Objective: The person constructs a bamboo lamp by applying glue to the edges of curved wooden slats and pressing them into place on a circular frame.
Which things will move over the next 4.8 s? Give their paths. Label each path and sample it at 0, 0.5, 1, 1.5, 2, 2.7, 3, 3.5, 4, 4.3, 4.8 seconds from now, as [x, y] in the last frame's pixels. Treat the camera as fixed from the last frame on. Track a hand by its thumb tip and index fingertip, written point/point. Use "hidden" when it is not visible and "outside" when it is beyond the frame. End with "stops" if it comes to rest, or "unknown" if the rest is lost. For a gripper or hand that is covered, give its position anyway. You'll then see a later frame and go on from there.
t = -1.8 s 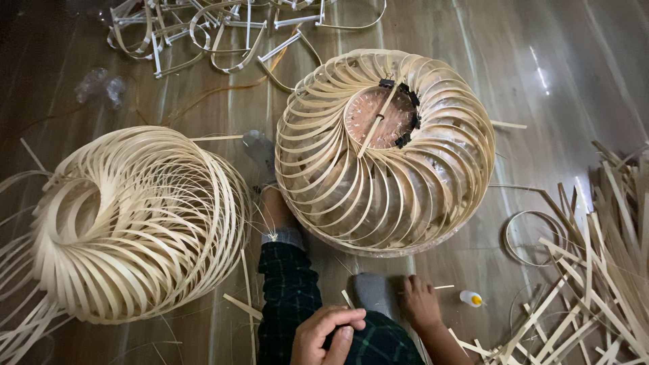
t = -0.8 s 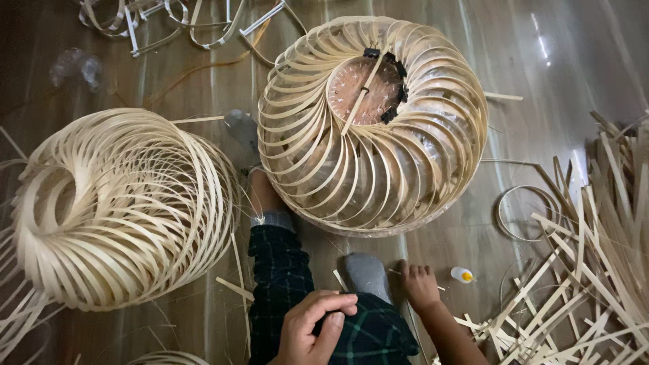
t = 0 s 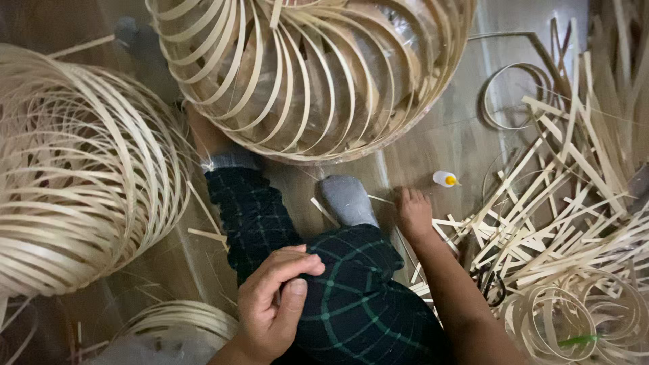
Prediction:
short thin bamboo strip: [383, 200] [377, 181] [345, 176] [331, 181] [325, 160] [322, 159] [326, 159] [339, 157] stops
left hand: [302, 278]/[311, 259] [298, 262]/[309, 242] [322, 191]/[320, 160] [322, 182]/[326, 178] [312, 190]/[308, 160] [306, 187]/[309, 160] [307, 187]/[317, 159] [305, 189]/[322, 159] [306, 185]/[325, 159] stops
right hand: [394, 200]/[396, 190] [384, 187]/[383, 178] [363, 182]/[359, 174] [349, 189]/[341, 179] [350, 178]/[340, 170] [347, 170]/[333, 165] [345, 167]/[331, 162] [369, 157]/[357, 154] [368, 158]/[356, 154] [373, 157]/[361, 157] [363, 159]/[356, 156]

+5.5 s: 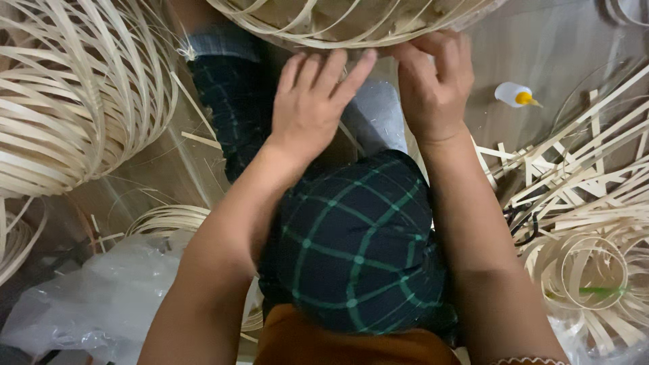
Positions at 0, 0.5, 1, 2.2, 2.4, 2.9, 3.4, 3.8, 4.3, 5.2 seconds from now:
short thin bamboo strip: [383, 45] [398, 38] [402, 32] [405, 36] [402, 36] [398, 34] [392, 34] [388, 44] [372, 48] [372, 45]
left hand: [332, 87]/[365, 56] [339, 84]/[373, 50] [343, 83]/[383, 45] [346, 82]/[395, 46] [345, 87]/[392, 45] [351, 83]/[388, 41] [351, 83]/[384, 39] [348, 94]/[369, 50] [334, 92]/[359, 54] [330, 84]/[356, 55]
right hand: [409, 50]/[396, 44] [423, 44]/[424, 37] [421, 48]/[418, 34] [419, 75]/[420, 37] [417, 72]/[416, 41] [415, 68]/[412, 37] [413, 68]/[408, 34] [416, 79]/[410, 46] [399, 81]/[387, 53] [398, 52]/[395, 52]

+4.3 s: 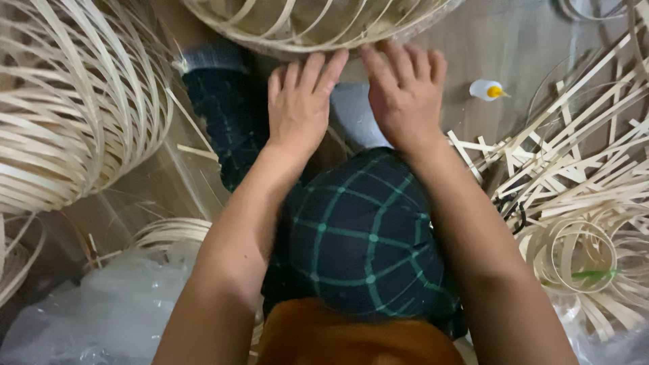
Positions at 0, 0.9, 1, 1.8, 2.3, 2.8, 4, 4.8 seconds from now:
short thin bamboo strip: [354, 45] [354, 42] [351, 43] [348, 47] [346, 42] [348, 46] [329, 83] [295, 80]
left hand: [322, 89]/[343, 50] [319, 82]/[340, 52] [323, 82]/[341, 48] [323, 82]/[328, 49] [320, 81]/[329, 47] [323, 76]/[332, 48] [316, 93]/[316, 89] [265, 93]/[270, 83]
right hand: [381, 73]/[368, 46] [378, 46]/[375, 45] [375, 43]/[373, 46] [375, 60]/[374, 50] [376, 51]/[371, 53] [372, 59]/[370, 64] [345, 79]/[344, 69] [395, 78]/[393, 43]

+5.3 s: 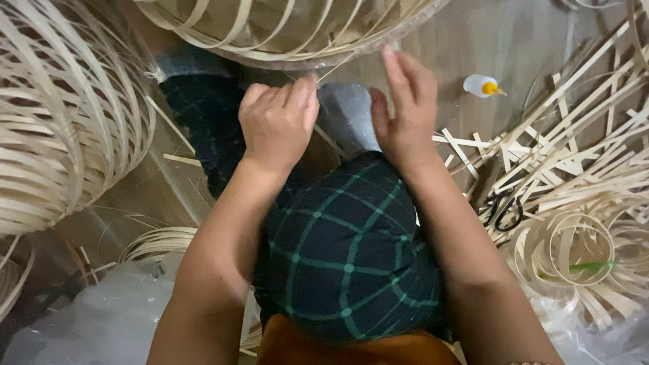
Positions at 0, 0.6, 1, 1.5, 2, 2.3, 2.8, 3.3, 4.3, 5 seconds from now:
short thin bamboo strip: [333, 70] [339, 58] [326, 61] [321, 56] [318, 56] [336, 47] [346, 46] [344, 44] [339, 46] [313, 61]
left hand: [315, 89]/[311, 79] [318, 72]/[313, 65] [311, 71]/[304, 69] [308, 64]/[297, 73] [308, 65]/[295, 67] [325, 87]/[330, 62] [315, 86]/[330, 58] [315, 88]/[330, 55] [310, 94]/[331, 58] [306, 63]/[310, 59]
right hand: [379, 91]/[387, 51] [368, 88]/[362, 53] [370, 78]/[343, 55] [367, 79]/[342, 58] [366, 78]/[341, 55] [368, 79]/[342, 53] [385, 68]/[361, 46] [382, 62]/[355, 46] [357, 60]/[349, 53] [357, 68]/[331, 60]

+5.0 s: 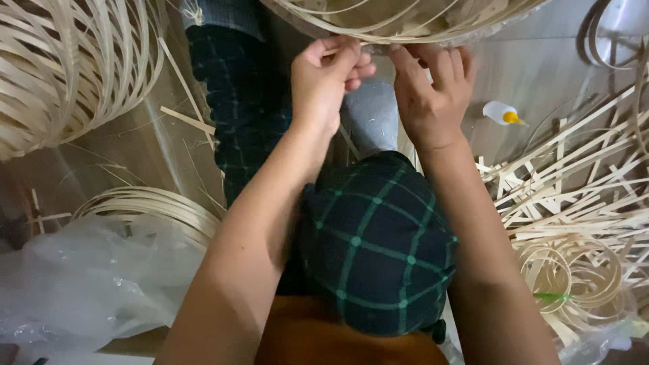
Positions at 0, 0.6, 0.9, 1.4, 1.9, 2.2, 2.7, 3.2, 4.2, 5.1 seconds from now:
short thin bamboo strip: [365, 44] [358, 34] [357, 34] [356, 26] [357, 28] [351, 24] [370, 26] [368, 27] [377, 23] [375, 25]
left hand: [355, 43]/[356, 42] [356, 34]/[345, 34] [356, 31]/[341, 25] [338, 27]/[332, 19] [344, 40]/[336, 29] [351, 69]/[335, 30] [348, 66]/[359, 27] [345, 68]/[358, 29] [339, 62]/[363, 26] [337, 65]/[361, 30]
right hand: [409, 62]/[394, 45] [402, 63]/[385, 42] [406, 64]/[386, 38] [399, 68]/[376, 41] [399, 68]/[375, 39] [398, 68]/[370, 38] [404, 70]/[377, 36] [408, 67]/[381, 33] [402, 78]/[387, 40] [401, 45]/[395, 46]

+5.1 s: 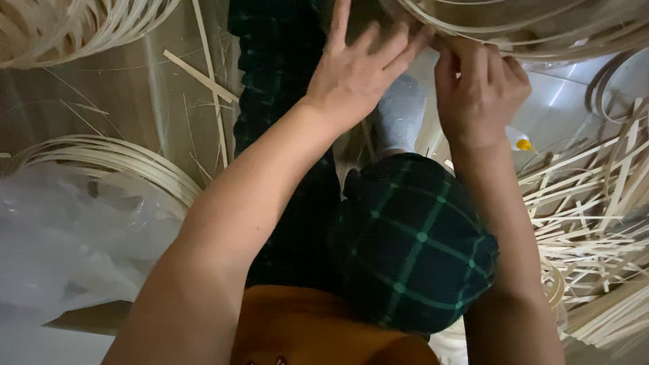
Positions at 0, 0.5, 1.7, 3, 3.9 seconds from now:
short thin bamboo strip: [438, 27] [438, 27] [445, 34] [429, 31] [421, 28]
left hand: [382, 60]/[424, 29] [385, 58]/[426, 27] [391, 68]/[437, 26] [404, 31]/[401, 32] [397, 28]/[387, 27]
right hand: [459, 55]/[455, 54] [458, 49]/[459, 58] [454, 57]/[453, 36] [448, 57]/[454, 24] [439, 71]/[442, 28]

